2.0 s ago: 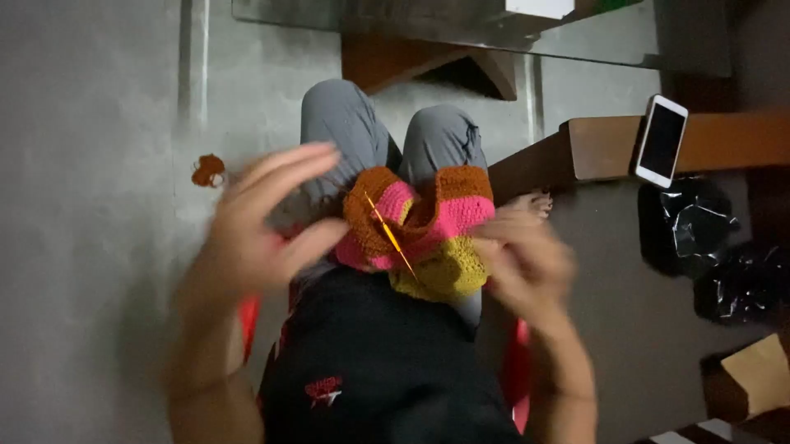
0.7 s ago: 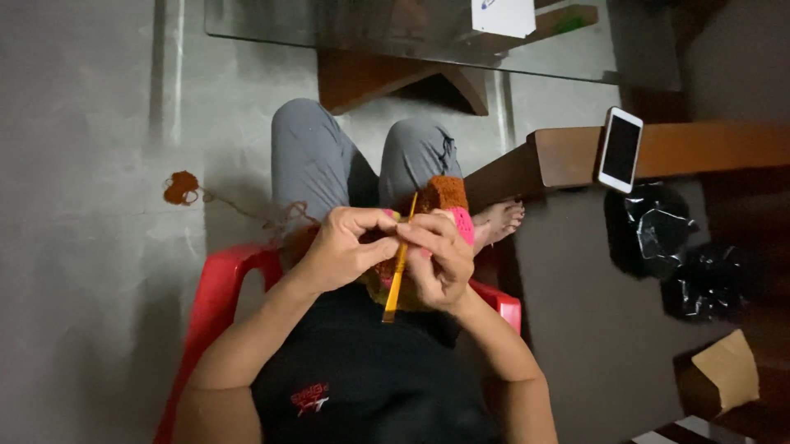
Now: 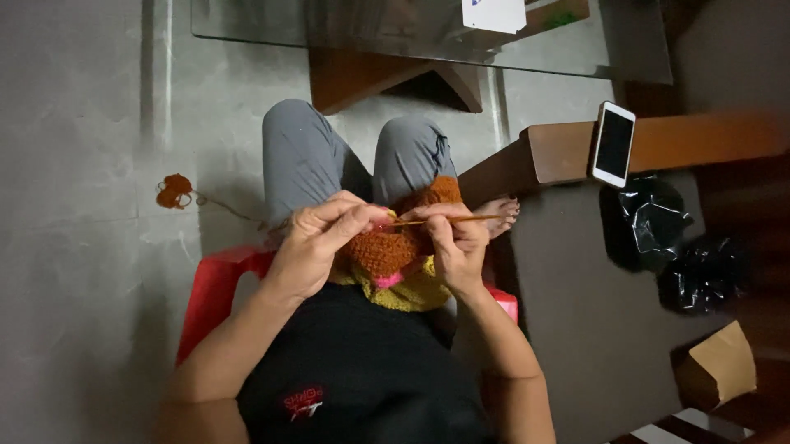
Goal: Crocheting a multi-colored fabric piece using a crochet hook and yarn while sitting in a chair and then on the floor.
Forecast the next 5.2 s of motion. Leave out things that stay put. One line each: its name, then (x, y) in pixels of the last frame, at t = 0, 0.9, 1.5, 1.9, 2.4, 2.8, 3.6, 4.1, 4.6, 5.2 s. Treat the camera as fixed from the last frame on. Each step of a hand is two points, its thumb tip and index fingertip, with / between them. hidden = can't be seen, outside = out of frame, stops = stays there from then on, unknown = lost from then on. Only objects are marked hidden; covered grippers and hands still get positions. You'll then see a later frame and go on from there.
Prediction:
orange crochet hook: (452, 220) (449, 215) (463, 211) (445, 246) (456, 227) (446, 247) (459, 252) (475, 232) (443, 270) (469, 256)
left hand: (370, 212)/(386, 217) (379, 237)/(376, 165) (397, 251)/(377, 154) (398, 265)/(380, 177) (387, 256)/(390, 186) (383, 247)/(383, 185) (388, 256)/(388, 207) (358, 221)/(333, 236) (399, 258)/(339, 157) (392, 265)/(364, 155)
right hand: (428, 216)/(415, 215) (450, 205)/(433, 215) (463, 205)/(446, 213) (427, 267)/(427, 230) (445, 222)/(441, 227) (443, 241)/(433, 243) (454, 249)/(443, 248) (476, 223)/(468, 231) (417, 266)/(419, 253) (467, 259)/(448, 254)

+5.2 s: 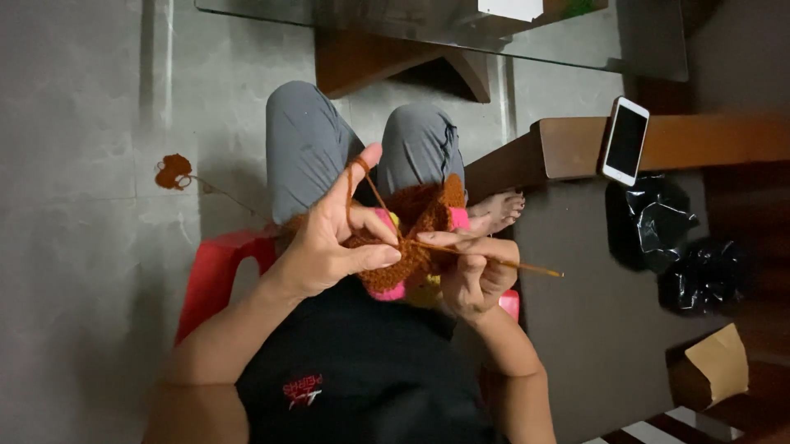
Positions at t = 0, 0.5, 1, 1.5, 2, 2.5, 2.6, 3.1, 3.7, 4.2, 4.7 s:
orange crochet hook: (483, 258) (455, 260) (448, 260) (478, 257) (475, 261) (456, 233) (459, 232) (472, 227) (445, 249) (473, 223) (462, 256)
left hand: (399, 262)/(373, 145) (410, 267)/(379, 164) (408, 263)/(381, 155) (381, 266)/(396, 185) (387, 269)/(402, 184) (412, 258)/(385, 161) (412, 256)/(385, 157) (406, 269)/(389, 164) (392, 253)/(392, 173) (393, 253)/(397, 186) (390, 241)/(388, 229)
right hand: (478, 259)/(457, 252) (419, 258)/(415, 243) (437, 243)/(412, 233) (486, 263)/(467, 257) (477, 264)/(461, 260) (451, 231)/(436, 226) (456, 229)/(437, 228) (477, 227)/(458, 226) (429, 230)/(424, 196) (485, 216)/(467, 219) (445, 265)/(443, 268)

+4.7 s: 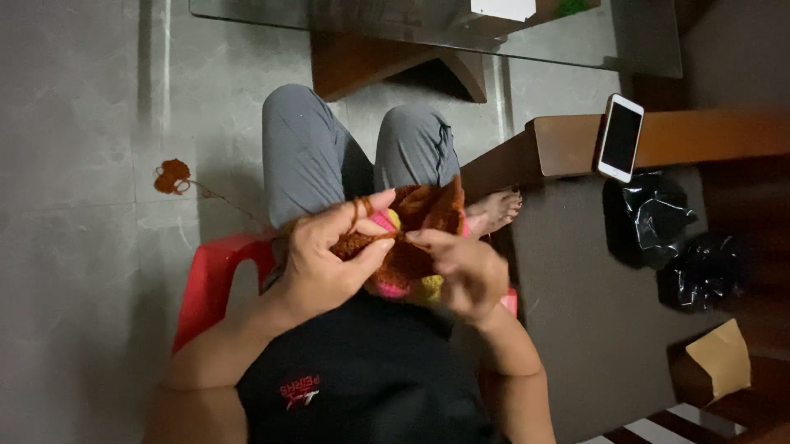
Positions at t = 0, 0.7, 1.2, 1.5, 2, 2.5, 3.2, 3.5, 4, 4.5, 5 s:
orange crochet hook: (462, 257) (479, 252) (491, 238) (478, 248) (475, 262) (425, 264) (486, 268) (434, 263) (488, 267) (479, 247) (475, 242)
left hand: (391, 242)/(388, 230) (393, 254)/(393, 219) (360, 187)/(360, 178) (360, 259)/(346, 122) (396, 305)/(366, 147) (398, 257)/(369, 176) (393, 255)/(385, 173) (403, 270)/(387, 180) (382, 265)/(401, 189) (393, 276)/(405, 205) (387, 267)/(402, 209)
right hand: (445, 266)/(443, 269) (490, 262)/(467, 254) (497, 240)/(478, 240) (473, 249)/(464, 244) (474, 271)/(461, 255) (408, 259)/(413, 253) (491, 274)/(463, 267) (414, 257)/(419, 257) (495, 270)/(474, 260) (487, 251)/(467, 246) (479, 243)/(462, 241)

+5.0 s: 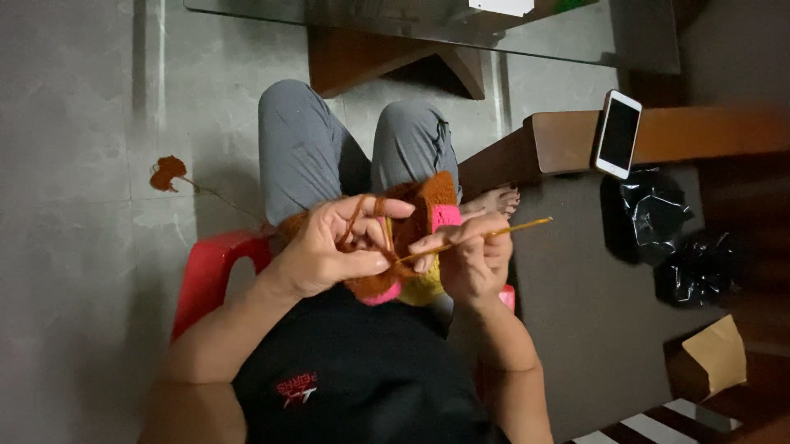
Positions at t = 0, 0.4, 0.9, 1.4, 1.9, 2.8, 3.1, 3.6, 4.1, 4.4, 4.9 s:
orange crochet hook: (475, 239) (462, 235) (474, 233) (455, 248) (480, 228) (486, 270) (450, 266) (480, 250) (430, 264) (488, 273) (448, 264)
left hand: (387, 265)/(402, 205) (400, 256)/(401, 190) (372, 276)/(396, 162) (403, 268)/(396, 177) (394, 254)/(399, 189) (396, 246)/(395, 207) (405, 269)/(403, 222) (356, 242)/(351, 260) (403, 272)/(410, 236) (399, 269)/(399, 180) (408, 264)/(404, 240)
right hand: (480, 240)/(463, 238) (454, 231)/(445, 231) (480, 226)/(465, 227) (445, 257)/(443, 242) (496, 231)/(472, 230) (491, 273)/(461, 265) (423, 268)/(417, 257) (479, 246)/(463, 247) (417, 258)/(416, 253) (485, 272)/(463, 261) (413, 252)/(410, 242)

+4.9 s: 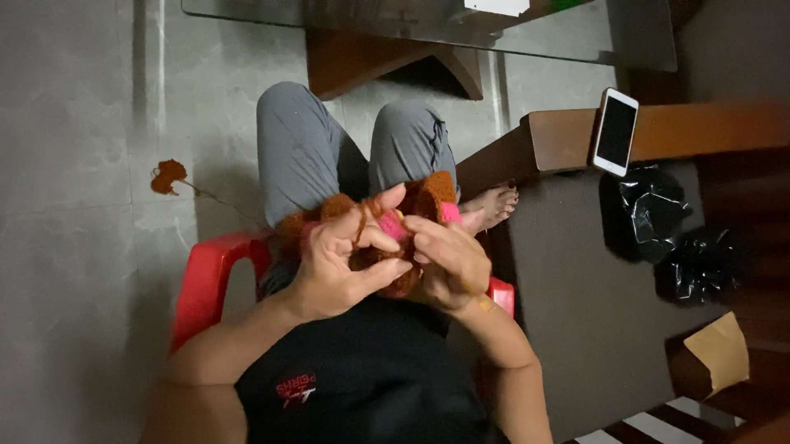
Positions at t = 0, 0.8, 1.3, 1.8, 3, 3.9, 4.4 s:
orange crochet hook: (444, 263) (486, 254) (468, 269) (468, 254) (442, 254) (444, 255) (467, 226)
left hand: (404, 263)/(400, 239) (378, 262)/(389, 218) (396, 262)/(400, 193) (387, 266)/(381, 255) (404, 263)/(369, 156) (395, 260)/(392, 237) (378, 259)/(389, 235)
right hand: (409, 251)/(406, 241) (497, 258)/(474, 257) (452, 276)/(435, 260) (469, 257)/(456, 246) (424, 247)/(422, 238) (435, 245)/(438, 243) (485, 222)/(465, 222)

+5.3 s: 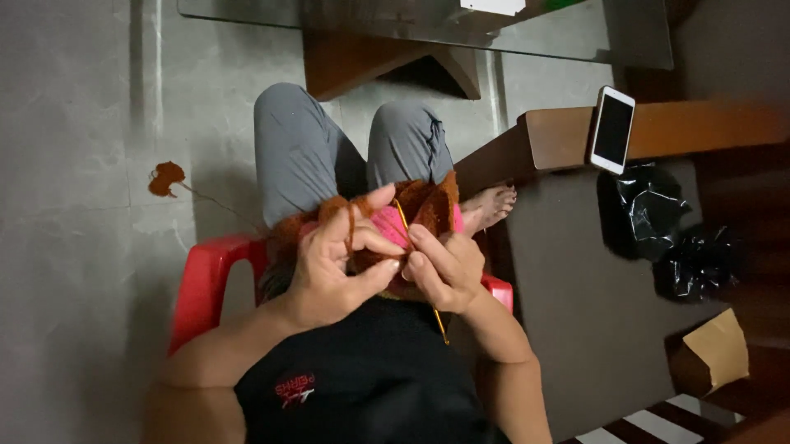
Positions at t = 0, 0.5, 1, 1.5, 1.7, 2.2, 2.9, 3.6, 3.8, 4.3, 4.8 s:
orange crochet hook: (421, 271) (473, 286) (462, 266) (460, 274) (428, 275) (462, 280) (426, 253) (447, 261) (423, 265) (473, 258) (471, 262)
left hand: (402, 267)/(408, 248) (384, 255)/(387, 211) (394, 258)/(398, 221) (397, 304)/(361, 151) (402, 260)/(347, 153) (390, 264)/(353, 148) (403, 265)/(376, 164) (394, 261)/(385, 189) (393, 269)/(373, 172) (383, 267)/(388, 173) (373, 262)/(396, 192)
right hand: (404, 254)/(407, 262) (465, 292)/(460, 277) (448, 263)/(437, 254) (440, 274)/(442, 282) (413, 265)/(410, 257) (448, 290)/(424, 254) (411, 249)/(414, 247) (420, 246)/(420, 243) (406, 263)/(414, 258) (477, 262)/(455, 250) (482, 267)/(464, 258)

